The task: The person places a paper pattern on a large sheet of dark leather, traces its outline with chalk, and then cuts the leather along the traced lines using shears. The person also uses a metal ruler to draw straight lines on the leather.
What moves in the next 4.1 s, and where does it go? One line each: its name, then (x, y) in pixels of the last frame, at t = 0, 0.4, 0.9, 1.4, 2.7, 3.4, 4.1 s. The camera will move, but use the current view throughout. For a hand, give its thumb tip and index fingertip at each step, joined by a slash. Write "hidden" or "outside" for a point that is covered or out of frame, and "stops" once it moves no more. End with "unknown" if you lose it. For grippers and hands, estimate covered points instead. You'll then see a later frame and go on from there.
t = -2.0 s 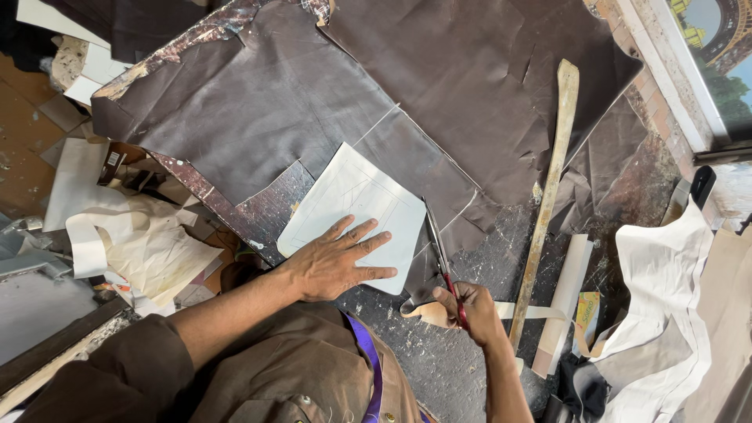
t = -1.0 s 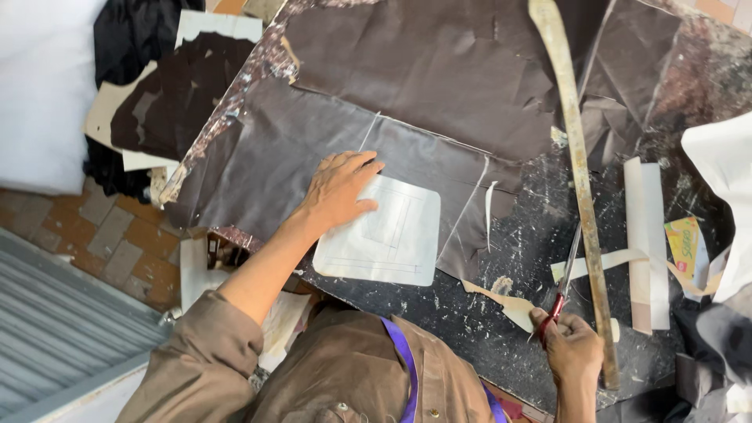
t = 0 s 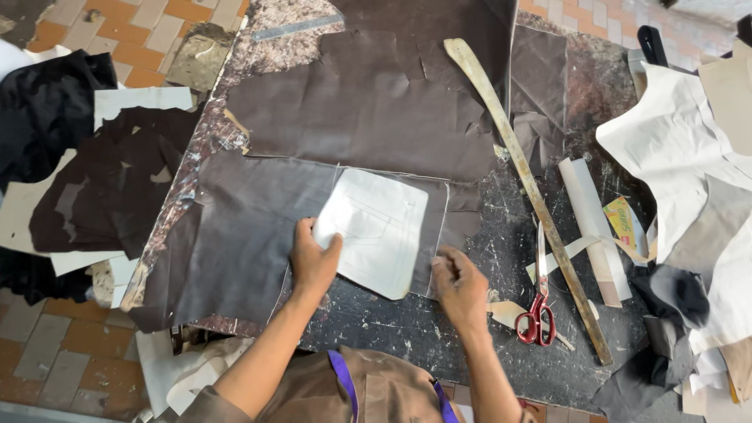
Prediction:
white paper pattern: (371, 231) (386, 237) (385, 244) (379, 174) (385, 241) stops
left hand: (339, 236)/(321, 223) (349, 234)/(330, 218) (359, 214)/(364, 186) (349, 196)/(341, 190) (405, 265)/(406, 216) (352, 246)/(355, 204) (349, 246)/(343, 196)
right hand: (436, 262)/(443, 253) (425, 266)/(443, 251) (427, 253)/(456, 228) (436, 257)/(453, 246) (418, 258)/(440, 227) stops

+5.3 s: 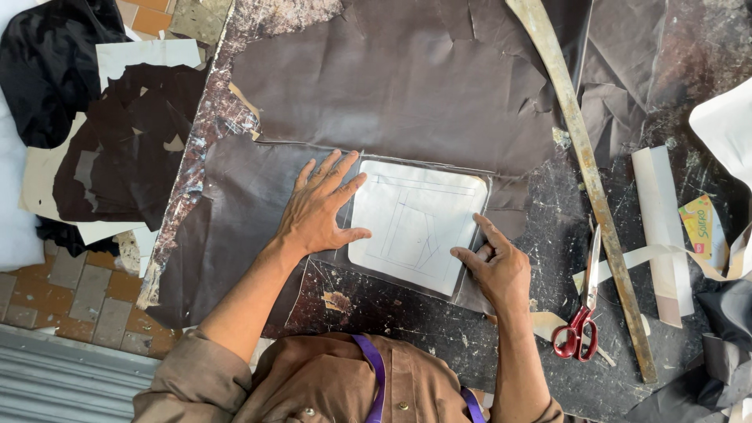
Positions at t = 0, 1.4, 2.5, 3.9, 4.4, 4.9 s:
left hand: (373, 239)/(365, 179) (374, 241)/(346, 186) (360, 245)/(360, 196) (357, 240)/(355, 197) (358, 240)/(355, 197) (413, 246)/(414, 208)

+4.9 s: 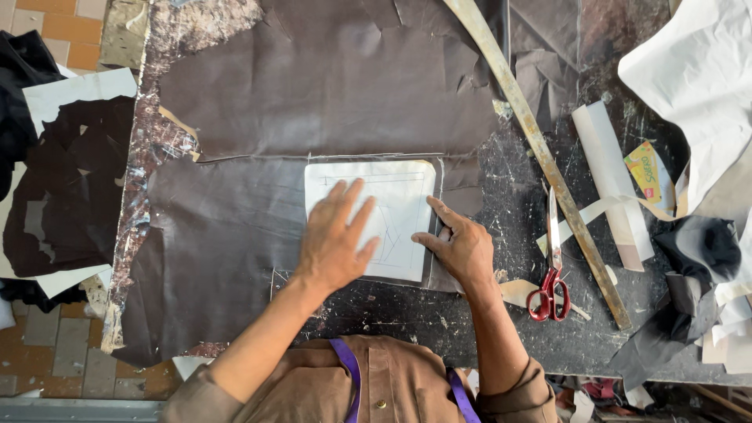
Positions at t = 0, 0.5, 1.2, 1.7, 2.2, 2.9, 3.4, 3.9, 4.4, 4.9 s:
tailor's chalk: (611, 275) hidden hidden hidden hidden (276, 235) (282, 237) (280, 156) (293, 164) (280, 237)
long folded white paper: (612, 184) (612, 184) (612, 184) (612, 184) (583, 130) (548, 111) stops
left hand: (376, 239)/(370, 200) (397, 240)/(390, 193) (417, 224)/(400, 180) (412, 223)/(392, 179) (409, 224)/(391, 181) (412, 228)/(388, 195) (415, 229)/(386, 197) (414, 228)/(393, 182) (415, 228)/(394, 181) (413, 229)/(384, 200)
right hand: (412, 241)/(431, 200) (416, 232)/(437, 187) (423, 239)/(435, 194) (584, 248)/(586, 225) (566, 191)/(566, 176) (292, 202)/(275, 214) (307, 204)/(285, 215) (301, 129)/(283, 134) (310, 144)/(289, 141) (301, 208)/(281, 211)

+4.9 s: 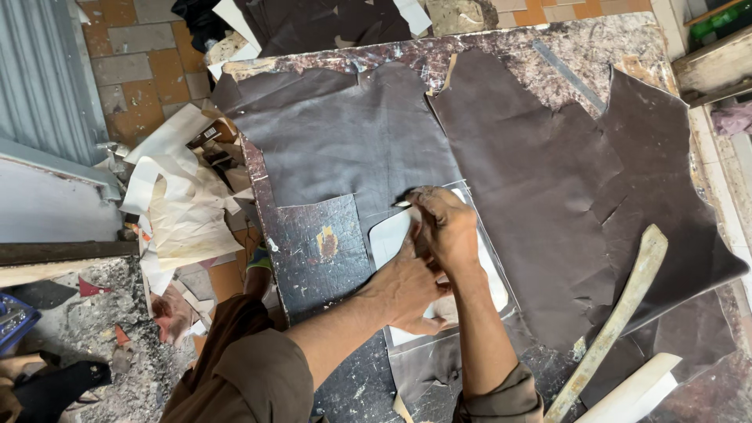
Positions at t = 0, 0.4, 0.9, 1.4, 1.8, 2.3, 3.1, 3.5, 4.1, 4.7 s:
tailor's chalk: (403, 203) (403, 203) (325, 243) (465, 366) (442, 354) (442, 364) (443, 365) (438, 367) (401, 367) (393, 356)
left hand: (437, 325)/(446, 283) (438, 326)/(452, 286) (439, 329)/(472, 284) (442, 321)/(474, 282) (439, 295)/(480, 270) (406, 257)/(448, 234) (402, 256)/(442, 233) (399, 256)/(440, 234) (395, 258)/(437, 237) unknown
right hand: (420, 211)/(414, 194) (418, 209)/(412, 192) (370, 242)/(358, 225) (457, 365)/(464, 344) (422, 329)/(452, 317) (422, 337)/(454, 326) (424, 338)/(455, 329) (422, 339)/(460, 337) (404, 377)/(406, 367) (391, 369)/(397, 355)

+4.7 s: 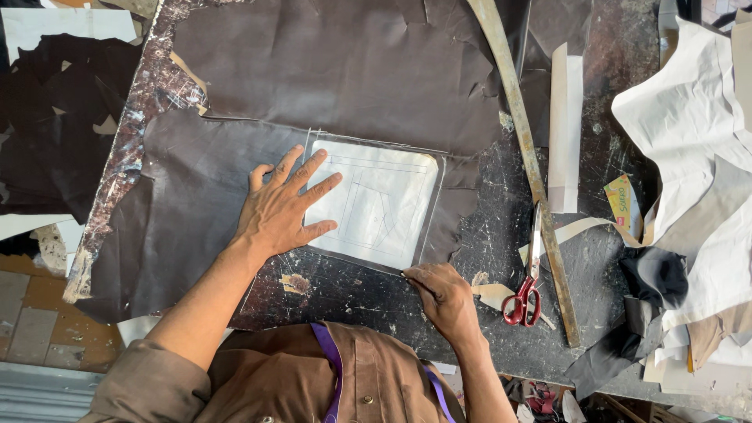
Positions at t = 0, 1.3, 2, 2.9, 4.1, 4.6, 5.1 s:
white paper pattern: (370, 204) (390, 221) (539, 201) stops
red-handled shears: (529, 278) (523, 279) (422, 337) (293, 303) (288, 242) (289, 209) (388, 369)
tailor's chalk: (407, 275) (553, 272) stops
right hand: (415, 281)/(408, 271) (507, 304)/(523, 308) (428, 332)/(415, 354) (286, 323)/(283, 348) (279, 252)/(286, 279) (281, 209)/(284, 237) (400, 386)/(376, 399)

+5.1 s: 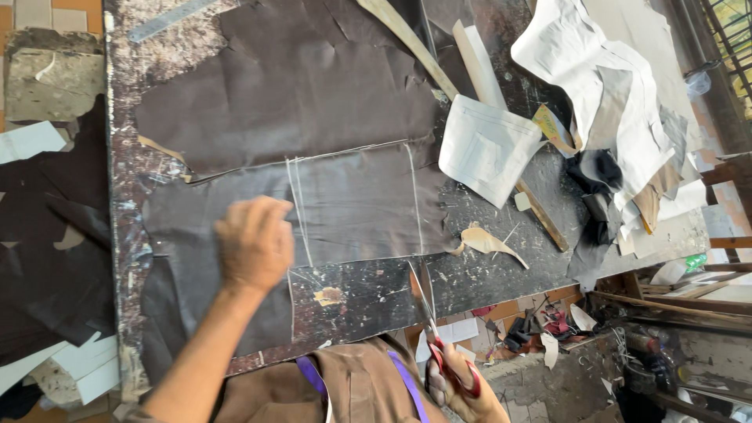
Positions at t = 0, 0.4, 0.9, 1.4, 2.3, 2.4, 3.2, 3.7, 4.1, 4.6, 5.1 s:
red-handled shears: (432, 333) (432, 296) (427, 296) (424, 261) (424, 206) (422, 199) (439, 193) (425, 179) (436, 164) (444, 152) (427, 153)
left hand: (284, 224)/(287, 206) (398, 260)/(402, 238) (397, 258)/(401, 250) (400, 257)/(405, 250) (404, 256)/(402, 254) (404, 256)/(404, 252) (395, 260)/(395, 253) (393, 261)/(392, 254) (392, 267)/(388, 258) (390, 272)/(388, 263) (392, 273)/(389, 263)
right hand: (447, 343)/(432, 364) (426, 305)/(427, 325) (415, 315)/(427, 336) (412, 274)/(421, 296) (415, 209)/(421, 238) (414, 200)/(419, 228) (440, 205)/(448, 226) (425, 191)/(438, 211) (449, 181)/(470, 180) (459, 169)/(479, 154) (444, 172)/(459, 159)

